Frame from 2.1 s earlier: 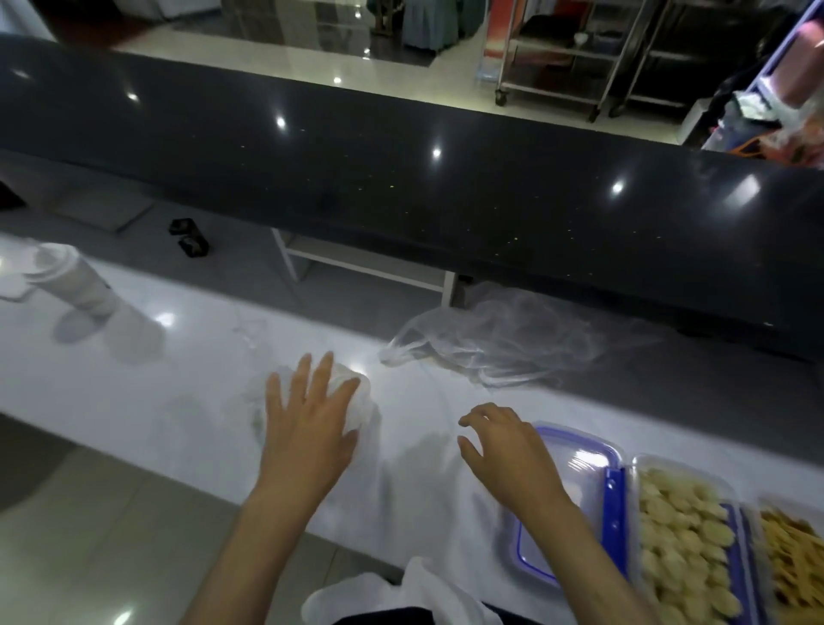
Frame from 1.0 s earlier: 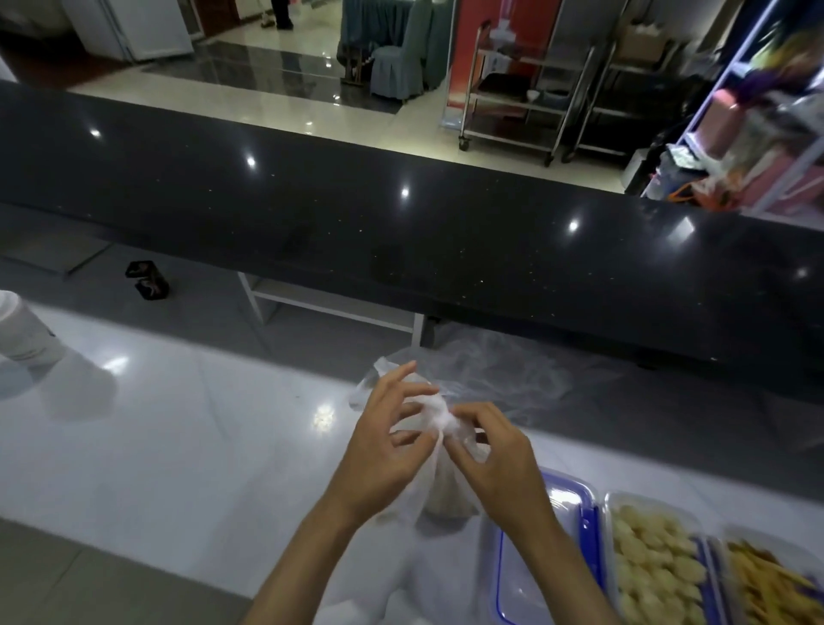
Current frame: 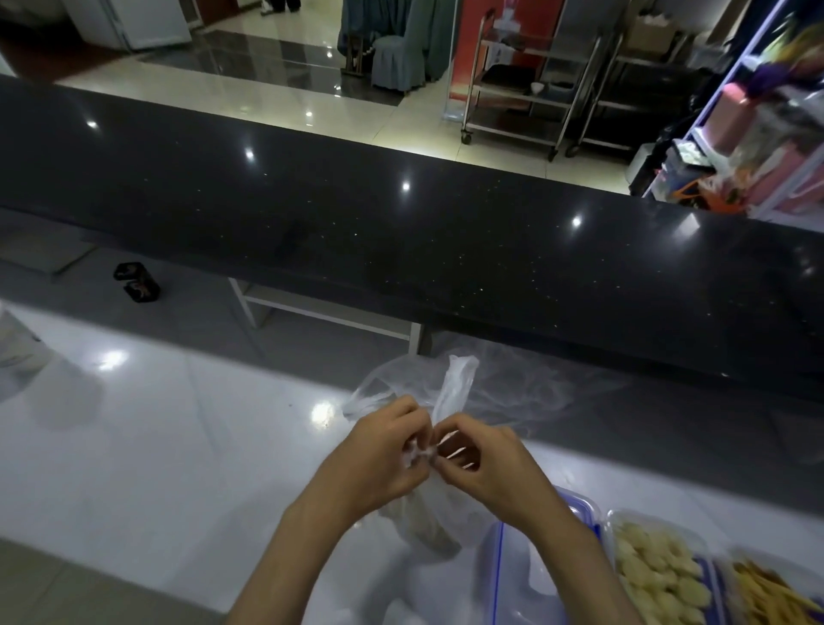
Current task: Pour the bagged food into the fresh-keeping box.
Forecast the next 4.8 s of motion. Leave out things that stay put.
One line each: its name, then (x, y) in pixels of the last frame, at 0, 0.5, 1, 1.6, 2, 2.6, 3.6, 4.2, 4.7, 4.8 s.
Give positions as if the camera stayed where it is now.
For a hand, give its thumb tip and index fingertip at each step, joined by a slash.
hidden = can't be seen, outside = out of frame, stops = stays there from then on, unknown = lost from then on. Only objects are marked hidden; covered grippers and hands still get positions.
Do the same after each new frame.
translucent white plastic bag: (435, 490) (427, 506) (434, 511) (437, 517) (442, 516) (446, 505) (448, 500) (452, 507) (440, 491) (438, 489)
ginger root pieces: (422, 519) (418, 532) (419, 534) (423, 540) (418, 541) (428, 527) (427, 533) (429, 535) (425, 525) (423, 523)
left hand: (435, 459)/(427, 450) (426, 472)/(428, 468) (435, 479)/(434, 469) (440, 480)/(428, 479) (441, 473)/(428, 470) (448, 462)/(433, 464) (421, 447)/(418, 487) (463, 485)/(475, 446) (440, 466)/(420, 462) (436, 461)/(409, 456)
right hand: (432, 463)/(432, 450) (434, 478)/(435, 469) (439, 478)/(441, 464) (446, 476)/(451, 473) (442, 464)/(448, 460) (466, 437)/(466, 445) (489, 447)/(488, 462) (469, 398)/(457, 420) (478, 442)/(480, 428) (479, 441)/(472, 426)

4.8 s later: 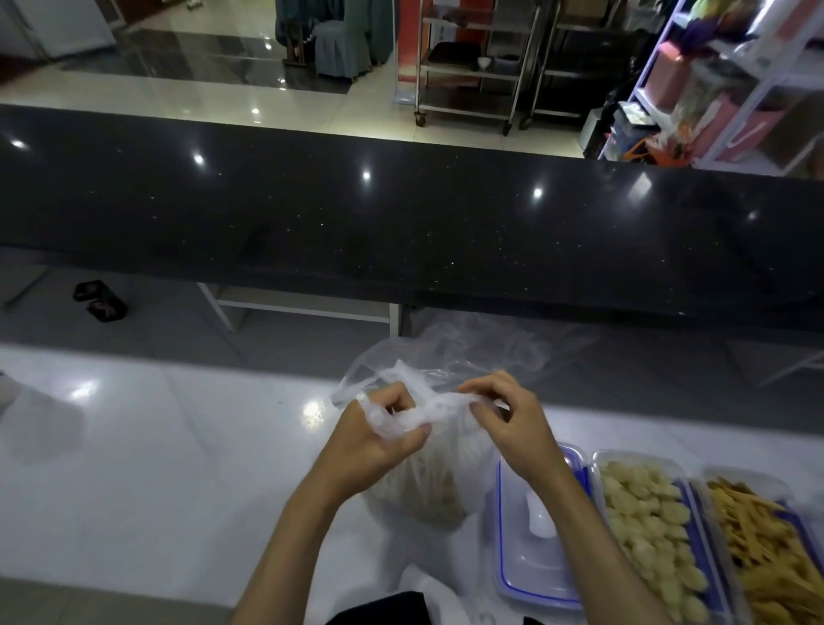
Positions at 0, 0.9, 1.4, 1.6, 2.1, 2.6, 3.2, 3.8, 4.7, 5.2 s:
translucent white plastic bag: (435, 454) (429, 427) (442, 450) (443, 471) (441, 445) (591, 451) outside outside outside outside
ginger root pieces: (425, 487) (420, 477) (430, 487) (446, 500) (434, 477) (573, 489) outside outside outside outside
left hand: (430, 428)/(404, 427) (369, 379)/(376, 382) (393, 431)/(417, 408) (440, 520)/(426, 409) (383, 423)/(411, 416) (538, 408)/(558, 409) outside outside outside outside
right hand: (468, 405)/(460, 391) (515, 374)/(533, 391) (480, 438)/(488, 395) (470, 495)/(468, 442) (491, 430)/(475, 441) (659, 466)/(625, 459) outside outside outside outside

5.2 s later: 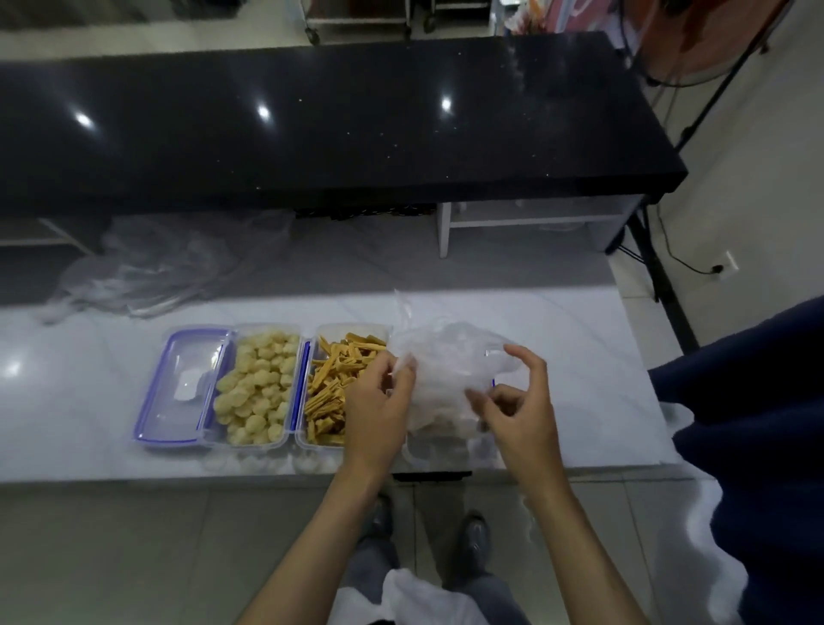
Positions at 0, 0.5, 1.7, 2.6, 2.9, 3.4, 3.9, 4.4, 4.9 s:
translucent white plastic bag: (447, 376) (445, 376) (445, 341) (458, 355) (457, 346) (454, 347) (451, 352) (438, 359) (443, 350)
left hand: (415, 361)/(411, 389) (431, 407)/(436, 406) (418, 349)/(430, 361) (416, 376)/(429, 379) (406, 364)/(395, 360) (452, 430)/(430, 368) (411, 400)/(423, 374) (408, 372)/(384, 359) (425, 407)/(440, 397)
right hand: (468, 392)/(502, 354) (459, 432)/(488, 347) (473, 369)/(477, 382) (453, 412)/(468, 389) (498, 384)/(494, 387) (469, 411)/(470, 390) (480, 416)/(476, 396) (501, 382)/(516, 372) (468, 454)/(487, 439)

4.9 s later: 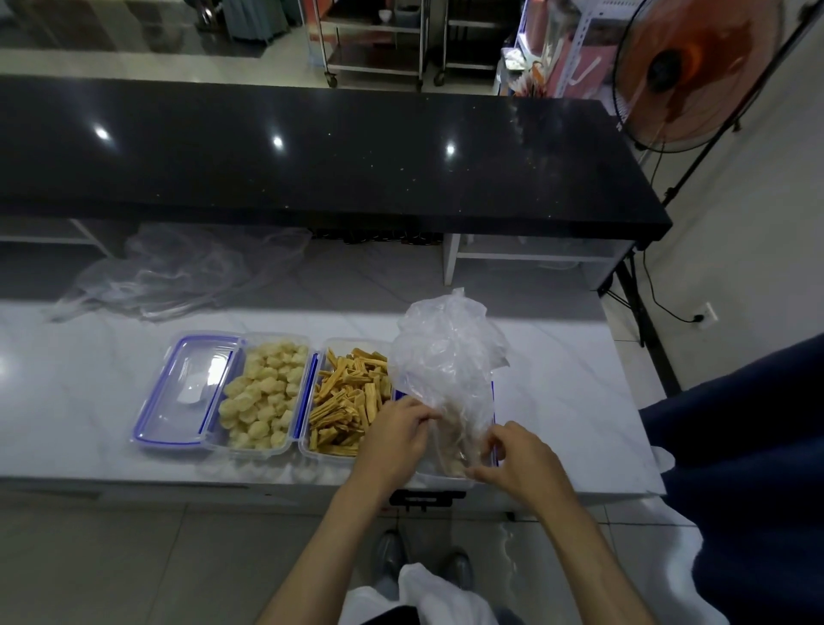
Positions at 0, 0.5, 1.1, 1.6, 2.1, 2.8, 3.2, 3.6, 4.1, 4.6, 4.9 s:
translucent white plastic bag: (448, 367) (446, 371) (438, 376) (437, 371) (430, 362) (448, 347) (445, 353) (444, 354) (452, 347) (441, 356) (444, 356)
ginger root pieces: (456, 438) (455, 437) (451, 427) (452, 422) (449, 416) (469, 394) (449, 410) (452, 421) (455, 419) (447, 440) (453, 436)
left hand: (428, 421)/(443, 412) (431, 417)/(432, 422) (409, 387)/(422, 383) (428, 410)/(428, 364) (402, 387)/(424, 379) (440, 382)/(437, 367) (434, 379)/(430, 371) (455, 392)/(441, 365) (462, 389)/(452, 359) (422, 364)/(407, 345) (444, 386)/(428, 380)
right hand: (467, 470)/(486, 456) (482, 453)/(489, 458) (502, 409)/(501, 423) (505, 394)/(502, 409) (483, 386)/(485, 403) (516, 332)/(503, 346) (484, 356)/(485, 353) (476, 401)/(471, 401) (497, 350)/(475, 365) (464, 430)/(470, 415) (478, 402)/(476, 411)

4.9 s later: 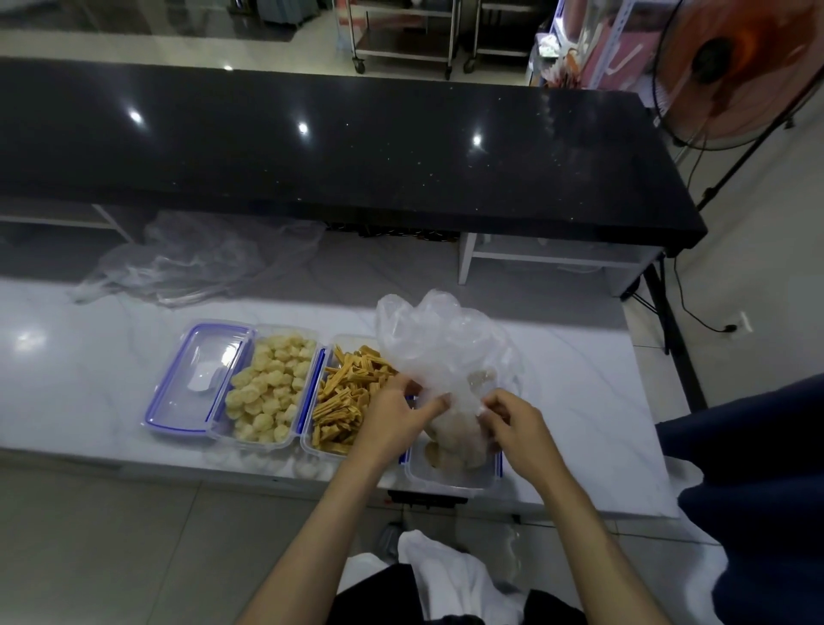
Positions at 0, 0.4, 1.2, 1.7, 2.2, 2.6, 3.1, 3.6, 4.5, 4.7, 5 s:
translucent white plastic bag: (451, 361) (452, 358) (441, 347) (434, 343) (416, 332) (388, 327) (344, 362) (245, 338) (167, 283) (142, 281) (161, 283)
ginger root pieces: (457, 441) (456, 441) (458, 434) (451, 438) (452, 442) (455, 419) stops
left hand: (449, 392)/(433, 384) (439, 415)/(441, 404) (437, 379)/(436, 392) (433, 364)/(428, 384) (466, 362)/(426, 343) (415, 359)/(388, 329) (365, 387)/(333, 358) (283, 354)/(253, 316) (138, 270)/(124, 244) (171, 260)/(188, 262) (175, 294)/(173, 273)
right hand: (483, 410)/(481, 419) (491, 386)/(489, 400) (496, 380)/(492, 394) (490, 390)/(492, 386) (472, 403)/(467, 393) (484, 386)/(482, 375) (445, 384)/(462, 331) (365, 370)/(352, 325) (258, 274)/(241, 246) (196, 289)/(175, 256) (204, 274)/(199, 258)

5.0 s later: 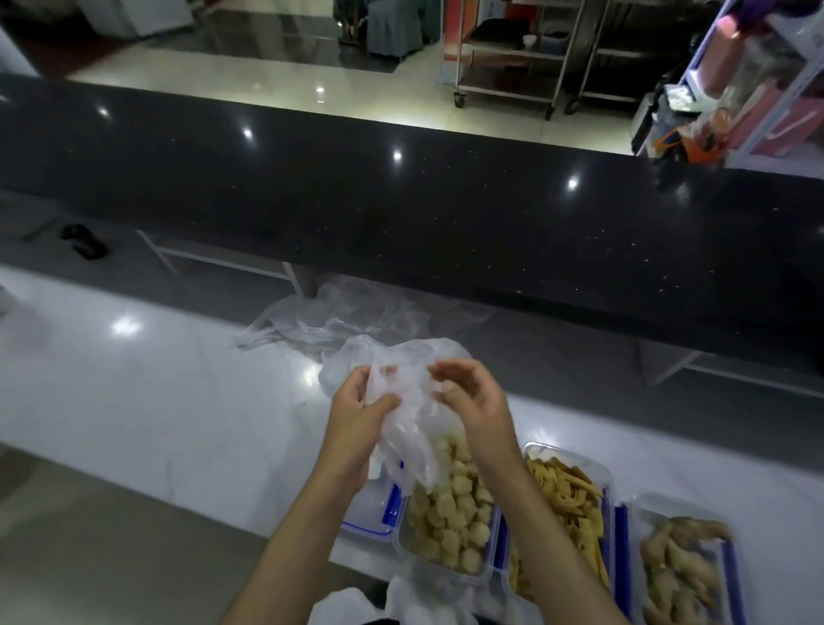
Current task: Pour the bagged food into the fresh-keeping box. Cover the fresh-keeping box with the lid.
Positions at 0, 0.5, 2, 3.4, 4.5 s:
translucent white plastic bag: (404, 393) (393, 397) (409, 340) (410, 349) (410, 349)
clear lid with blue seal: (373, 500) (373, 500) (373, 500) (373, 500) (333, 463)
left hand: (399, 396)/(398, 370) (367, 404)/(371, 365) (363, 353)/(370, 327) (344, 430)/(351, 396) (308, 443)/(313, 433)
right hand: (444, 385)/(437, 364) (439, 389)/(445, 368) (446, 367)/(458, 335) (406, 462)/(407, 446) (394, 504)/(375, 477)

